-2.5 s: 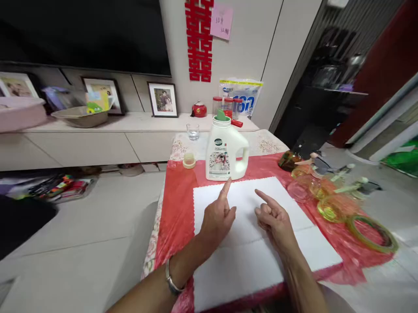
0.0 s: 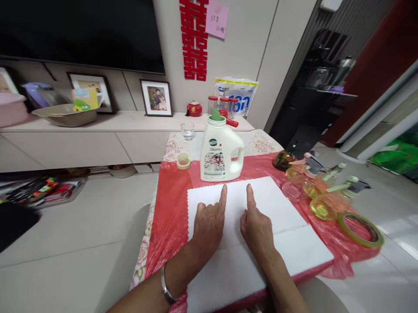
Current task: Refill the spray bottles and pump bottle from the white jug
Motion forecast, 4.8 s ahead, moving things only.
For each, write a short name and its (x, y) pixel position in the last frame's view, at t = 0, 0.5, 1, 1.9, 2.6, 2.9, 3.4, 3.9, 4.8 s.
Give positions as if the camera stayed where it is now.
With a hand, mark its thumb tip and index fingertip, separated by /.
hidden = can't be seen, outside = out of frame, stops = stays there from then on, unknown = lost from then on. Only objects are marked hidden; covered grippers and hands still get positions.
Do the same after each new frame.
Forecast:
yellow ribbed spray bottle body: (325, 206) (325, 206) (325, 206) hidden (251, 243) (249, 234) (257, 234) (265, 226) (273, 213)
grey and green spray head: (353, 184) (353, 184) (353, 184) hidden (263, 192) (253, 180) (263, 187) (268, 187) (158, 153)
left hand: (213, 210)/(224, 188) (220, 209)/(230, 201) (226, 216)/(237, 211) (228, 215)/(237, 209) (261, 216)/(266, 199) (269, 207)/(253, 188) (278, 220)/(265, 197) (274, 217)/(273, 202) (176, 155)/(171, 154)
right hand: (252, 214)/(250, 187) (286, 205)/(287, 196) (338, 209)/(374, 208) unknown

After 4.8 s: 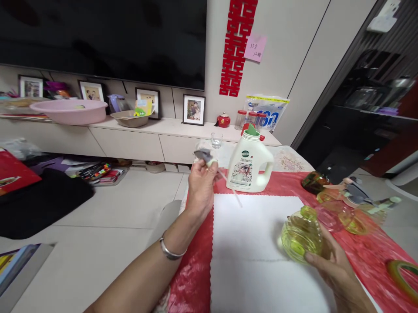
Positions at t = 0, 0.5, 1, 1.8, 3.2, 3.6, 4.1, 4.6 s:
white plastic jug with green spout: (249, 163) (249, 163) (249, 165) (271, 194) (267, 195) stops
yellow ribbed spray bottle body: (302, 236) (308, 237) (310, 237) (340, 235) (325, 160) (317, 157) (313, 155) (311, 153)
grey and green spray head: (205, 157) (217, 185) (220, 186) stops
left hand: (220, 161)/(213, 160) (223, 190)/(217, 191) (253, 169)/(244, 147) (273, 207)/(256, 179) (259, 210)/(242, 182) stops
right hand: (304, 251)/(306, 216) (315, 249)/(315, 217) (322, 249)/(317, 219) (360, 247)/(348, 215) (319, 175)/(317, 135) (316, 171)/(308, 132) (317, 168)/(301, 133) (319, 162)/(299, 132)

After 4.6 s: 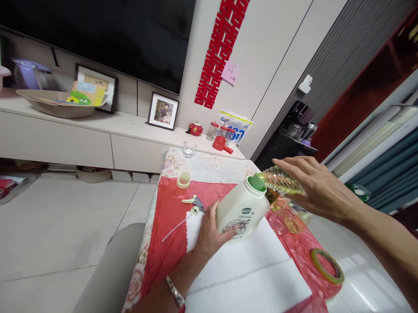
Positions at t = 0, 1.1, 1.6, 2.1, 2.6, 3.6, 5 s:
yellow ribbed spray bottle body: (282, 181) (279, 171) (288, 163) (282, 180) (281, 271) (222, 305) (226, 297)
grey and green spray head: (197, 204) (197, 204) (197, 204) (197, 204) (197, 205) (163, 195) (201, 233)
left hand: (236, 228)/(219, 200) (236, 228)/(219, 200) (236, 230)/(218, 199) (219, 213)/(213, 198) (199, 207)/(195, 207) (161, 202)/(165, 193) (208, 252)/(211, 242)
right hand: (285, 187)/(274, 162) (293, 171)/(271, 161) (293, 172)/(271, 160) (293, 184)/(283, 166) (270, 282)/(288, 242) outside/(231, 267) (227, 302)/(237, 263)

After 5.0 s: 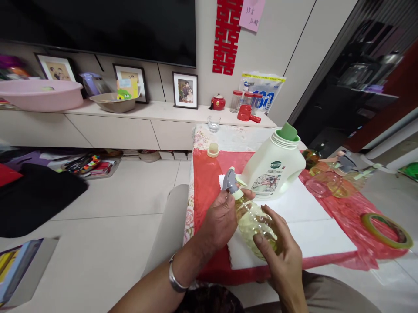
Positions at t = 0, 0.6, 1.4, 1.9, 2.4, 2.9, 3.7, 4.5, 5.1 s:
yellow ribbed spray bottle body: (255, 227) (251, 221) (251, 218) (253, 217) (250, 219) (248, 221) (227, 152) (234, 144) (232, 150)
grey and green spray head: (231, 183) (223, 177) (220, 176) (219, 175) (220, 176) (220, 176) (223, 125) (237, 127) (238, 128)
left hand: (237, 194)/(240, 189) (228, 185)/(230, 181) (226, 184)/(228, 180) (227, 184)/(227, 180) (228, 186)/(228, 182) (229, 186)/(229, 182) (235, 151)/(228, 131) (242, 151)/(234, 136) (233, 157)/(226, 142)
right hand: (257, 232)/(266, 209) (269, 232)/(277, 207) (258, 237)/(273, 208) (262, 232)/(275, 210) (261, 235)/(266, 212) (260, 236)/(262, 211) (291, 236)/(288, 219) (329, 185)/(335, 185) (324, 179)/(330, 180)

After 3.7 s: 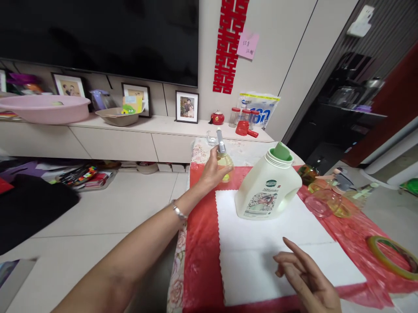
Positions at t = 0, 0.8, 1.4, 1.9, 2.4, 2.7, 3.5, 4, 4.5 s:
yellow ribbed spray bottle body: (225, 168) (232, 159) (230, 165) stops
grey and green spray head: (220, 142) (235, 143) stops
pink spray bottle body: (318, 205) (318, 205) (321, 202) (320, 240) (259, 294) (257, 288) (312, 217) (342, 178) (328, 158)
grey and peach spray head: (342, 180) (342, 180) (344, 179) (370, 202) (267, 245) (262, 230) (183, 165) (217, 191) (215, 192)
left hand: (232, 167)/(225, 147) (240, 166)/(232, 151) (230, 173)/(224, 157) (242, 212)/(249, 204) (276, 259)/(288, 240) (276, 256)/(268, 229) (201, 174)/(202, 170) (231, 203)/(231, 197) (230, 205)/(232, 199)
right hand: (292, 265)/(288, 243) (330, 204)/(337, 204) (324, 197)/(331, 198) (321, 246)/(329, 221) outside/(256, 253) outside/(261, 245) unknown

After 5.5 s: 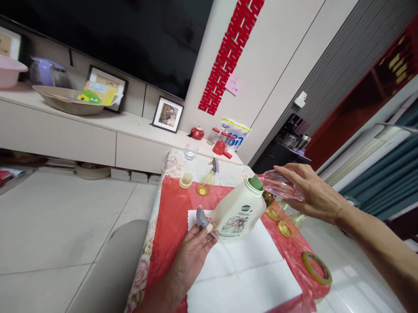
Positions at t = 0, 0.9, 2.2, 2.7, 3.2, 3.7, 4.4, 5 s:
pink spray bottle body: (282, 185) (275, 176) (289, 197) (258, 284) (241, 278) (238, 281) (243, 282) (239, 287)
grey and peach spray head: (202, 218) (203, 219) (200, 220) (186, 212) (212, 230) stops
left hand: (208, 228)/(207, 223) (210, 227)/(207, 225) (206, 225)/(204, 221) (191, 218)/(192, 214) (223, 244)/(220, 233) (222, 247)/(222, 238) (221, 247)/(222, 240) (220, 247)/(224, 242)
right hand: (283, 193)/(275, 168) (287, 178)/(267, 165) (285, 207)/(290, 179) (254, 298)/(262, 258) (237, 294)/(248, 253) (235, 299)/(247, 254) (251, 285)/(260, 251) (261, 272)/(250, 254)

